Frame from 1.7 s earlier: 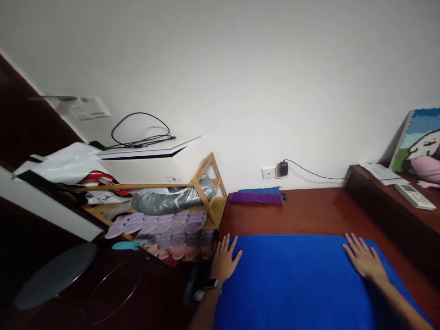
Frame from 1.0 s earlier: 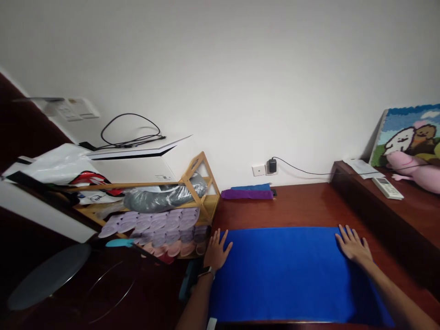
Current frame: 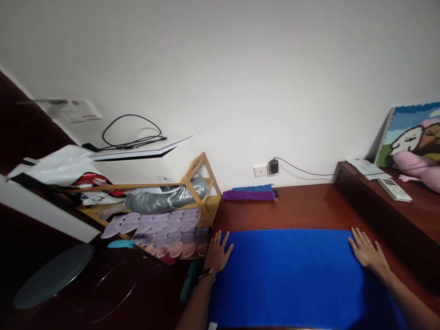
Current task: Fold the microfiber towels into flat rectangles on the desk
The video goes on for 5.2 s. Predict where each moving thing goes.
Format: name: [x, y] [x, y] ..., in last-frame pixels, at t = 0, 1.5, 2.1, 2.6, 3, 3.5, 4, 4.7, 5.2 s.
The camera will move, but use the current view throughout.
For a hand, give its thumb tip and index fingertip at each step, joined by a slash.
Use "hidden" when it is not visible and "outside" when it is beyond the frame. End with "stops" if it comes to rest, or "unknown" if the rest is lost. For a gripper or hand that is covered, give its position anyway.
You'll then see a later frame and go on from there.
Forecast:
blue microfiber towel: [297, 273] [297, 273] [297, 273] [292, 271] [273, 288] [241, 293] [238, 287] outside [284, 329]
left hand: [230, 245]/[228, 232] [233, 284]/[238, 267] [319, 294]/[321, 283] [404, 312]/[406, 308] [320, 296]/[312, 294] [198, 322]/[203, 322] [198, 328]/[205, 318] [145, 328]/[146, 317] [219, 239]/[218, 238]
right hand: [351, 240]/[351, 229] [359, 255]/[354, 244] [352, 241]/[346, 231] [356, 230]/[349, 233] [313, 217]/[307, 217] [220, 241]/[217, 244] [218, 243]/[216, 242] [328, 278]/[322, 265] [311, 230]/[309, 231]

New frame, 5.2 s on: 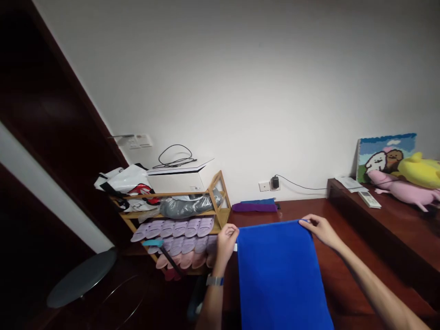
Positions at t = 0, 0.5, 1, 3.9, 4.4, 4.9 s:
left hand: [237, 226]/[236, 227] [264, 260]/[266, 249] [264, 279]/[263, 275] [271, 238]/[274, 238] [287, 247]/[286, 237] [258, 244]/[257, 234]
right hand: [299, 218]/[299, 222] [282, 271]/[285, 257] [288, 248]/[288, 237] [297, 247]/[300, 236] stops

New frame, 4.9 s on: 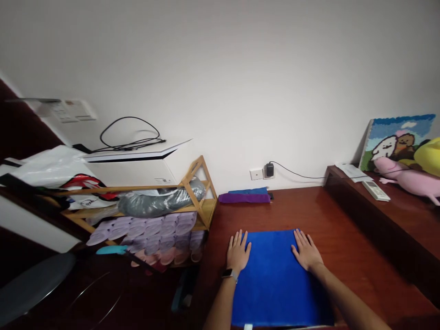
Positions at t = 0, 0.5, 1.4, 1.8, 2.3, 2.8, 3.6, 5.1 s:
left hand: [249, 244]/[247, 232] [278, 251]/[276, 236] [243, 262]/[241, 248] [306, 287]/[304, 264] [245, 283]/[242, 265] [260, 276]/[258, 257] [244, 248]/[240, 234] [244, 269]/[245, 252]
right hand: [292, 246]/[294, 232] [292, 244]/[295, 231] [300, 262]/[301, 246] [304, 274]/[302, 257] [303, 271]/[303, 254] [295, 247]/[294, 233] [291, 243]/[293, 230] [289, 257]/[289, 243]

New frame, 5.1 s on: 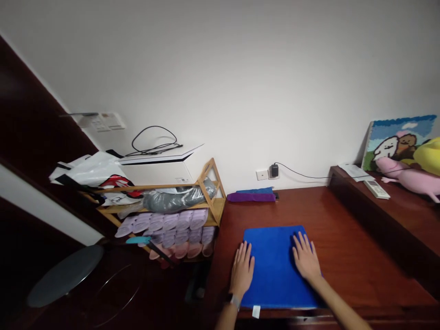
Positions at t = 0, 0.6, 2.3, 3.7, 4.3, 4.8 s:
blue microfiber towel: [279, 266] [295, 261] [312, 202] stops
purple microfiber towel: [252, 197] [252, 197] [251, 197] [264, 279] [267, 296] [272, 327]
left hand: [252, 258]/[252, 243] [228, 265]/[228, 252] [236, 253]/[238, 240] [276, 310]/[274, 314] [283, 323]/[278, 324] [113, 290]/[111, 298]
right hand: [293, 248]/[293, 236] [306, 269]/[301, 253] [276, 202]/[276, 197] outside/[277, 312] outside outside

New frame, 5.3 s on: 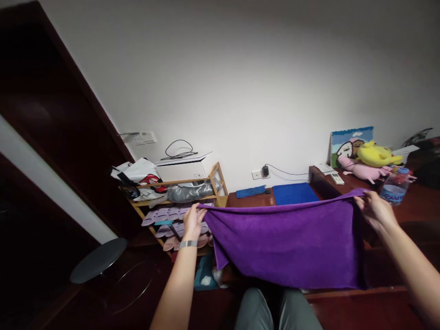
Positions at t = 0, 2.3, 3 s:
purple microfiber towel: [285, 243] [275, 238] [274, 238]
left hand: [199, 203]/[196, 205] [223, 254]/[223, 252] [236, 220]/[234, 215]

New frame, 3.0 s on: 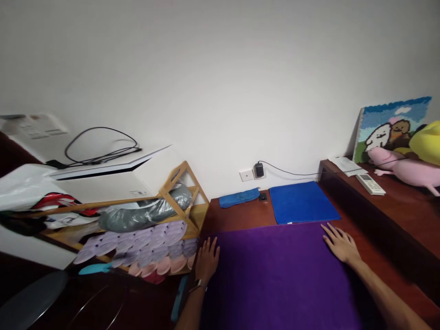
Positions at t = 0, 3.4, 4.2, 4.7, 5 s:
purple microfiber towel: [275, 273] [230, 292] outside outside outside
left hand: [218, 249]/[216, 239] outside outside unknown
right hand: [324, 236]/[322, 226] [206, 244]/[205, 240] [258, 243]/[258, 227] [347, 325]/[332, 283] outside/[357, 281]

